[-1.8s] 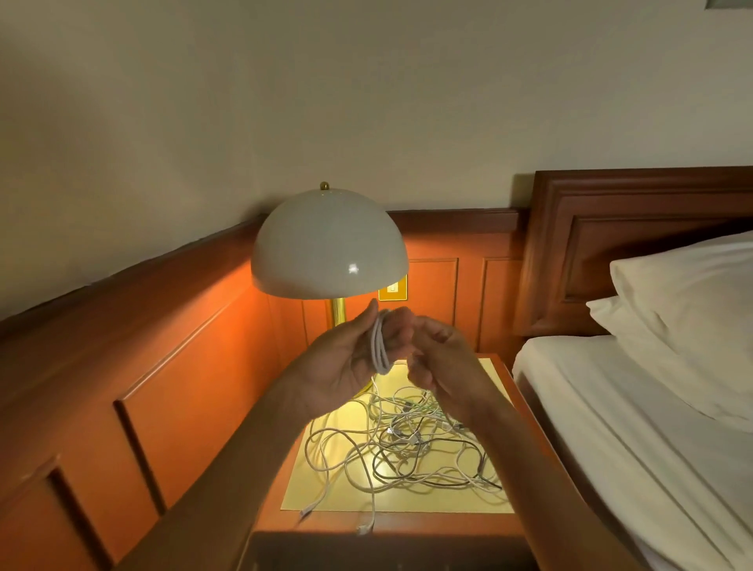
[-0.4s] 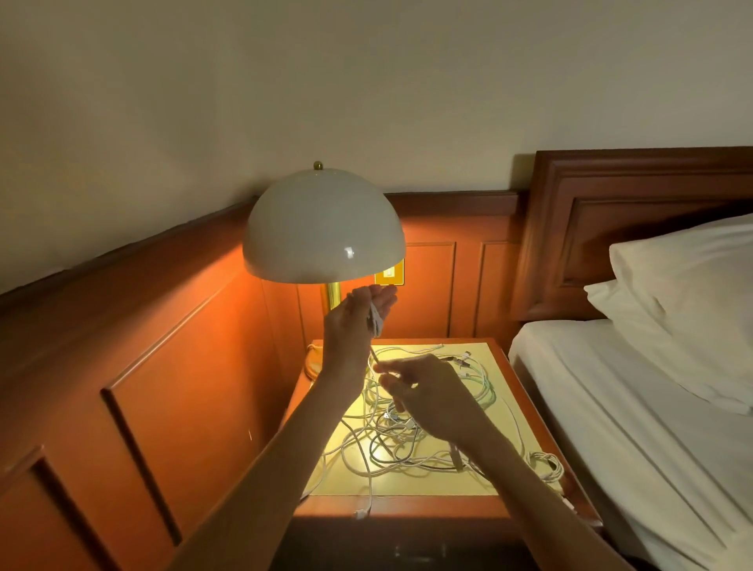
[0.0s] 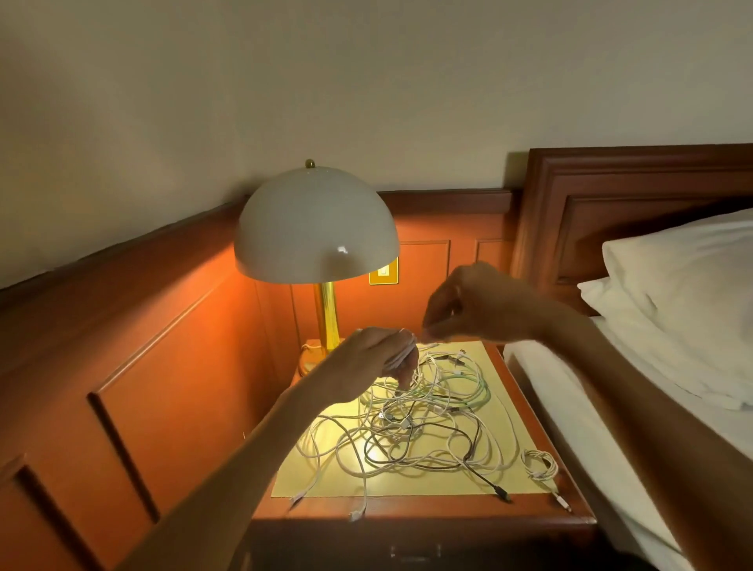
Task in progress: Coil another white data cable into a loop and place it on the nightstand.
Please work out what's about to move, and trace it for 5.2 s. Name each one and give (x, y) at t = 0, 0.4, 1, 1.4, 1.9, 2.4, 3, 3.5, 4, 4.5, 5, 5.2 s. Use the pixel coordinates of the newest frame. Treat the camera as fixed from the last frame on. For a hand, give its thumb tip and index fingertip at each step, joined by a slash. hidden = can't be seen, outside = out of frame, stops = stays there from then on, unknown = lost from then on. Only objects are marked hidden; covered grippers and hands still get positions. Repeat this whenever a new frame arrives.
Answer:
white data cable: (401, 354) (411, 323) (424, 325) (420, 337) (424, 345) (412, 344) (405, 352) (407, 352) (404, 345) (395, 341) (405, 341) (412, 338)
left hand: (409, 331)/(414, 368) (406, 301)/(402, 333) (424, 317)/(423, 342) (417, 321)/(410, 340) (421, 310)/(433, 355) (407, 315)/(410, 344) (403, 323)/(402, 349) (406, 322)/(402, 342) (405, 313)/(410, 335) (389, 313)/(396, 328) (401, 313)/(406, 332) (408, 307)/(413, 332)
right hand: (422, 335)/(422, 333) (419, 302)/(412, 328) (429, 323)/(413, 332) (428, 325)/(418, 325) (438, 317)/(431, 311) (416, 342)/(409, 331) (402, 355)/(404, 346) (403, 357)/(399, 341) (417, 331)/(422, 302) (420, 327)/(418, 335) (432, 353)/(429, 340) (428, 339)/(422, 334)

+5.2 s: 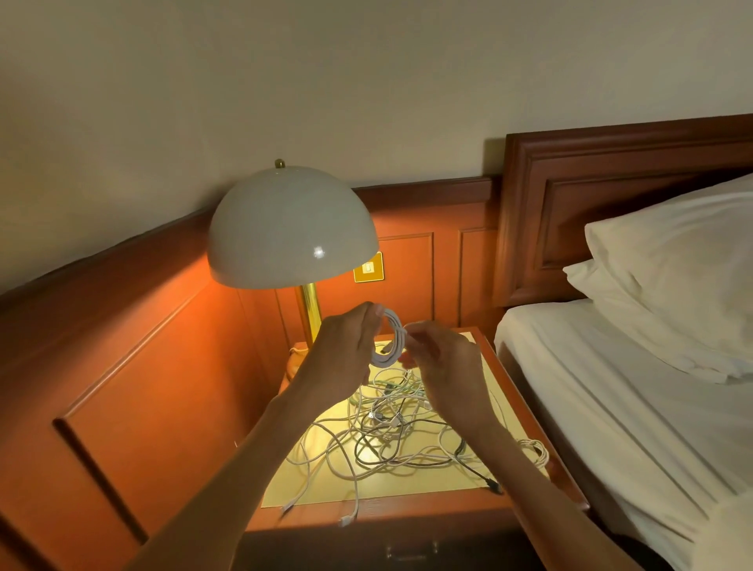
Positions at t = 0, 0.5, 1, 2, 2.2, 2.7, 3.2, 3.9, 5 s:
white data cable: (388, 338) (385, 342) (385, 344) (384, 367) (375, 369) (369, 380) (353, 369) (359, 327) (365, 348)
left hand: (381, 307)/(387, 332) (374, 322)/(377, 322) (381, 338)/(382, 329) (372, 340)/(385, 343) (379, 337)/(380, 337) (379, 348)/(387, 355) (363, 347)/(380, 342) (346, 293)/(364, 297) (374, 313)/(367, 349)
right hand: (405, 337)/(399, 333) (392, 328)/(378, 337) (380, 352)/(379, 348) (386, 374)/(397, 362) (378, 375)/(386, 379) (368, 387)/(375, 394) (364, 359)/(349, 380) (356, 331)/(355, 357) (372, 363)/(375, 345)

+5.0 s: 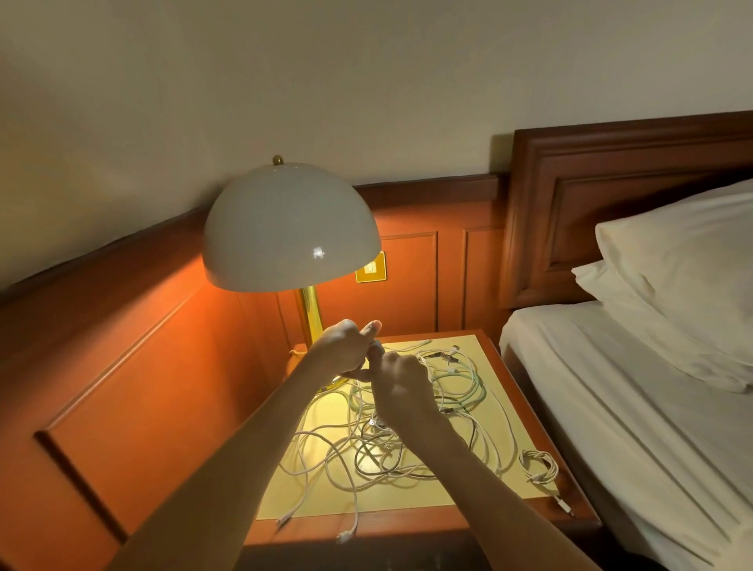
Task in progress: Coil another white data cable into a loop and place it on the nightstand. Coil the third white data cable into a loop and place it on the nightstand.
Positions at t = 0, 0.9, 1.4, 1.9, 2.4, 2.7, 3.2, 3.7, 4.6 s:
white data cable: (366, 357) (391, 370) (436, 382) (530, 385) (540, 411) (528, 417) (521, 409) (523, 426) (523, 426)
white data cable: hidden hidden hidden hidden hidden (475, 400) (410, 311) (399, 215) (372, 134)
left hand: (376, 318)/(368, 355) (396, 326)/(392, 354) (442, 346)/(430, 377) (522, 370)/(530, 392) (505, 425)/(493, 426) (490, 369)/(482, 380) (416, 278)/(414, 289) (396, 152)/(393, 159) (392, 186)/(405, 200)
right hand: (373, 371)/(377, 352) (396, 364)/(384, 398) (444, 376)/(445, 415) (538, 378)/(543, 380) (544, 399)/(548, 403) (522, 404)/(532, 412) (498, 413)/(513, 393) (388, 276)/(386, 283) (380, 16)/(363, 56)

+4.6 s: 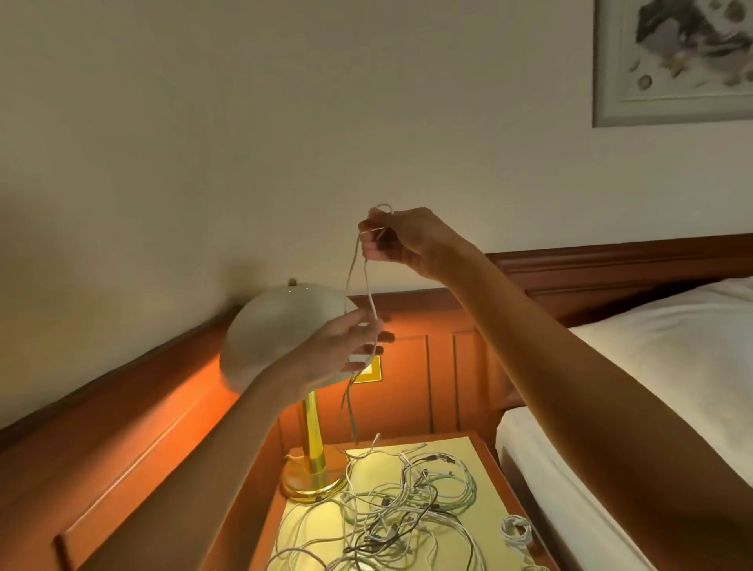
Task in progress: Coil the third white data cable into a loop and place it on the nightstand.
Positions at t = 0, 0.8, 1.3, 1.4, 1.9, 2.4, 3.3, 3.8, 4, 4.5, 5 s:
white data cable: (368, 283) (378, 338) (362, 329) (370, 341) (362, 376) (351, 397) (359, 370) (335, 412) (333, 427) (331, 442) (326, 414)
left hand: (383, 320)/(392, 327) (327, 290)/(345, 310) (314, 295)/(315, 324) (319, 293)/(328, 322) (323, 348)/(322, 381) (332, 377)/(346, 405) (353, 394)/(381, 403) (315, 360)/(351, 354) (334, 372)/(351, 362) (346, 423)/(380, 449) (317, 380)/(341, 370)
right hand: (374, 215)/(363, 233) (365, 293)/(367, 320) (342, 318)/(334, 300) (351, 308)/(347, 328) (362, 363)/(346, 327) (359, 376)/(342, 345) (366, 351)/(366, 358) (353, 418)/(347, 438) (350, 465)/(339, 463) (348, 393)/(353, 388) (343, 456)/(334, 476)

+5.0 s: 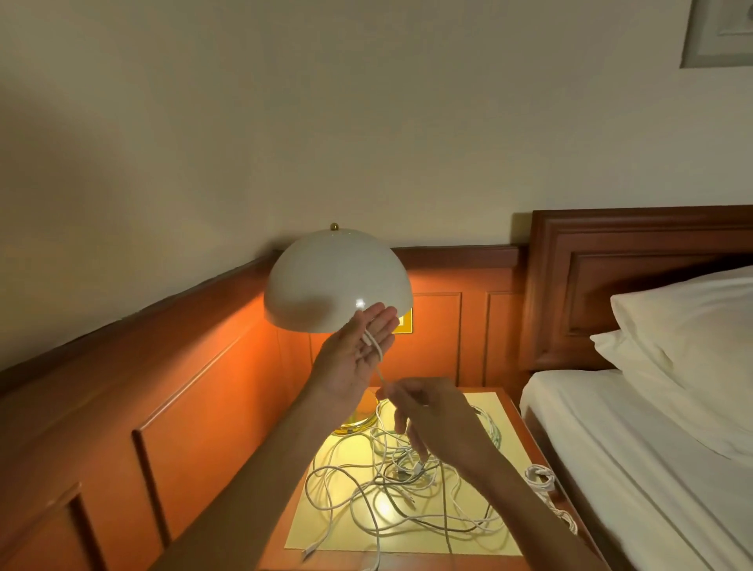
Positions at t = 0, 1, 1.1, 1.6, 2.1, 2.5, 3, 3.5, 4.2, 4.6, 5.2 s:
white data cable: (373, 347) (385, 359) (379, 349) (407, 393) (376, 312) (406, 369) (375, 341) (405, 388) (392, 362) (397, 377) (421, 339)
left hand: (366, 315)/(388, 308) (372, 326)/(401, 321) (364, 317)/(388, 311) (419, 369)/(437, 405) (363, 281)/(387, 268) (402, 342)/(416, 367) (360, 302)/(374, 310) (413, 379)/(412, 411) (384, 330)/(385, 355) (395, 349)/(392, 383) (407, 320)/(430, 350)
right hand: (389, 386)/(379, 403) (401, 383)/(393, 401) (399, 389)/(395, 409) (424, 369)/(429, 359) (403, 337)/(392, 354) (406, 369)/(413, 369) (399, 349)/(391, 362) (407, 392)/(421, 393) (407, 334)/(383, 345) (412, 362)/(395, 358) (428, 343)/(423, 323)

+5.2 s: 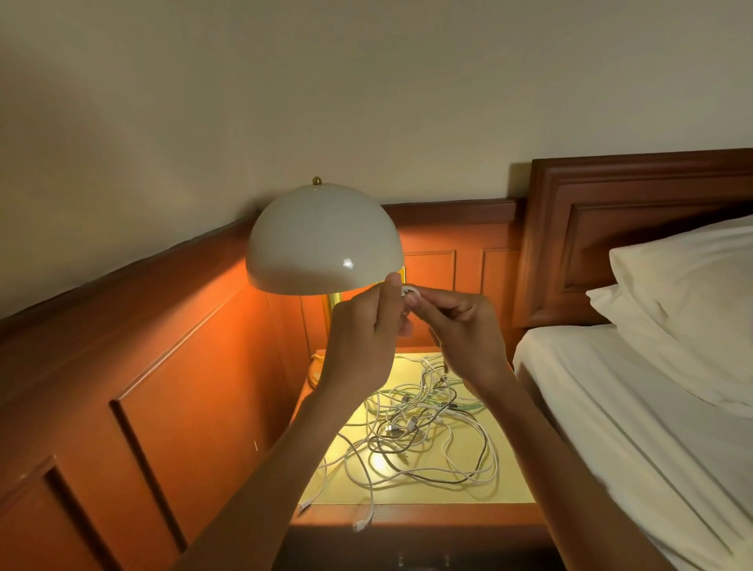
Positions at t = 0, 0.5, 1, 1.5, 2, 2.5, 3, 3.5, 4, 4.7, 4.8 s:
white data cable: (408, 298) (408, 331) (408, 332) (394, 338) (395, 343) (394, 342) (399, 337) (387, 342) (408, 350) (397, 348) (394, 347)
left hand: (392, 277)/(417, 310) (402, 292)/(415, 325) (398, 293)/(411, 326) (386, 298)/(386, 336) (392, 308)/(391, 343) (390, 295)/(395, 335) (397, 298)/(390, 338) (382, 306)/(374, 341) (400, 312)/(396, 350) (391, 311)/(390, 346) (392, 312)/(387, 348)
right hand: (417, 302)/(411, 280) (420, 314)/(406, 307) (413, 323)/(400, 316) (395, 335)/(386, 335) (393, 347)/(388, 339) (405, 324)/(400, 299) (418, 314)/(414, 307) (424, 333)/(416, 332) (424, 341)/(419, 342) (407, 329)/(393, 340) (387, 348)/(389, 342)

